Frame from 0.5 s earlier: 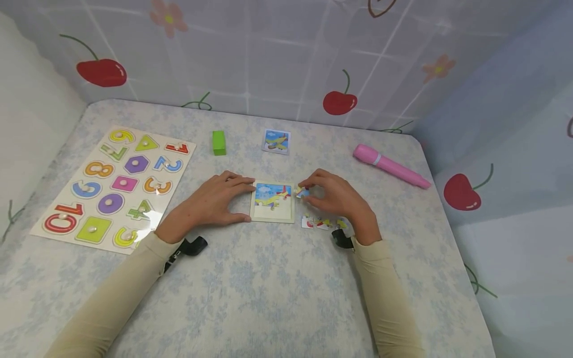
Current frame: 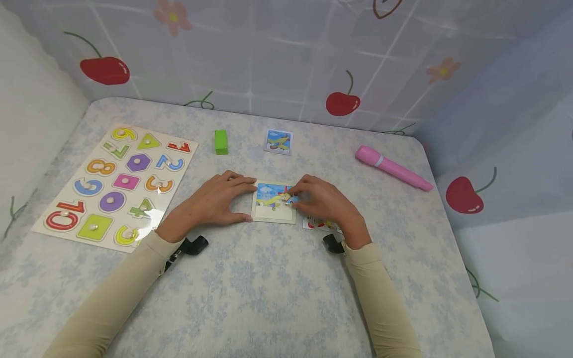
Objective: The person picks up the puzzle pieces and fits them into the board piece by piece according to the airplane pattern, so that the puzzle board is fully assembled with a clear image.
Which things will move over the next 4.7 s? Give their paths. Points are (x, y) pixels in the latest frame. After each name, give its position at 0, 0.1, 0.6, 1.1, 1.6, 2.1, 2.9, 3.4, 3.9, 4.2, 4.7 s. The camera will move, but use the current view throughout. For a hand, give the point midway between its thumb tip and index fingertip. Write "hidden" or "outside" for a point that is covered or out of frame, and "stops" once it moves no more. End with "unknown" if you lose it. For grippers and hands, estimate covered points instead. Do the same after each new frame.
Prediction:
white puzzle piece with red wheel: (309, 224) (309, 224) (309, 224) (309, 224) (309, 224) (309, 221) (303, 216) (287, 211) (268, 211) (263, 211) (261, 212)
right hand: (294, 202) (292, 203) (289, 204) (293, 203) (308, 210) (309, 222) (304, 219) (287, 213) (268, 213) (262, 213) (260, 213)

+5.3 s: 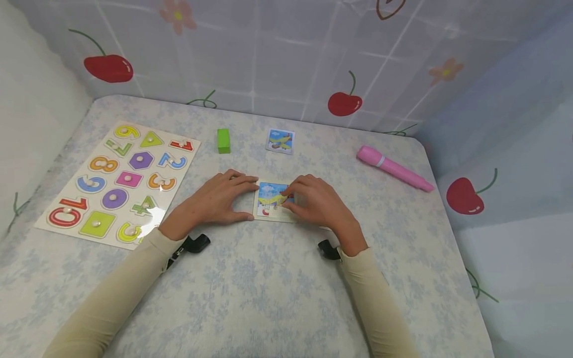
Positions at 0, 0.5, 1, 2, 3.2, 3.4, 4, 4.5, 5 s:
red, yellow and white puzzle piece: hidden hidden (326, 220) (317, 215) (278, 210) stops
right hand: (287, 203) (316, 209) (324, 218) (320, 218) (283, 213) (279, 213) (277, 215) (289, 210) (311, 209)

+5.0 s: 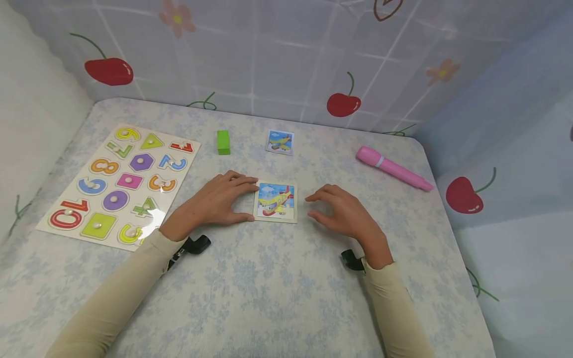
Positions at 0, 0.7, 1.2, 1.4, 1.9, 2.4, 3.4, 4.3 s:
puzzle piece with yellow wingtip: hidden hidden (344, 224) (345, 225) (345, 226) (337, 221) (299, 212) hidden
right hand: (311, 210) (330, 215) (340, 223) (343, 226) (345, 230) (336, 224) (299, 215) unknown

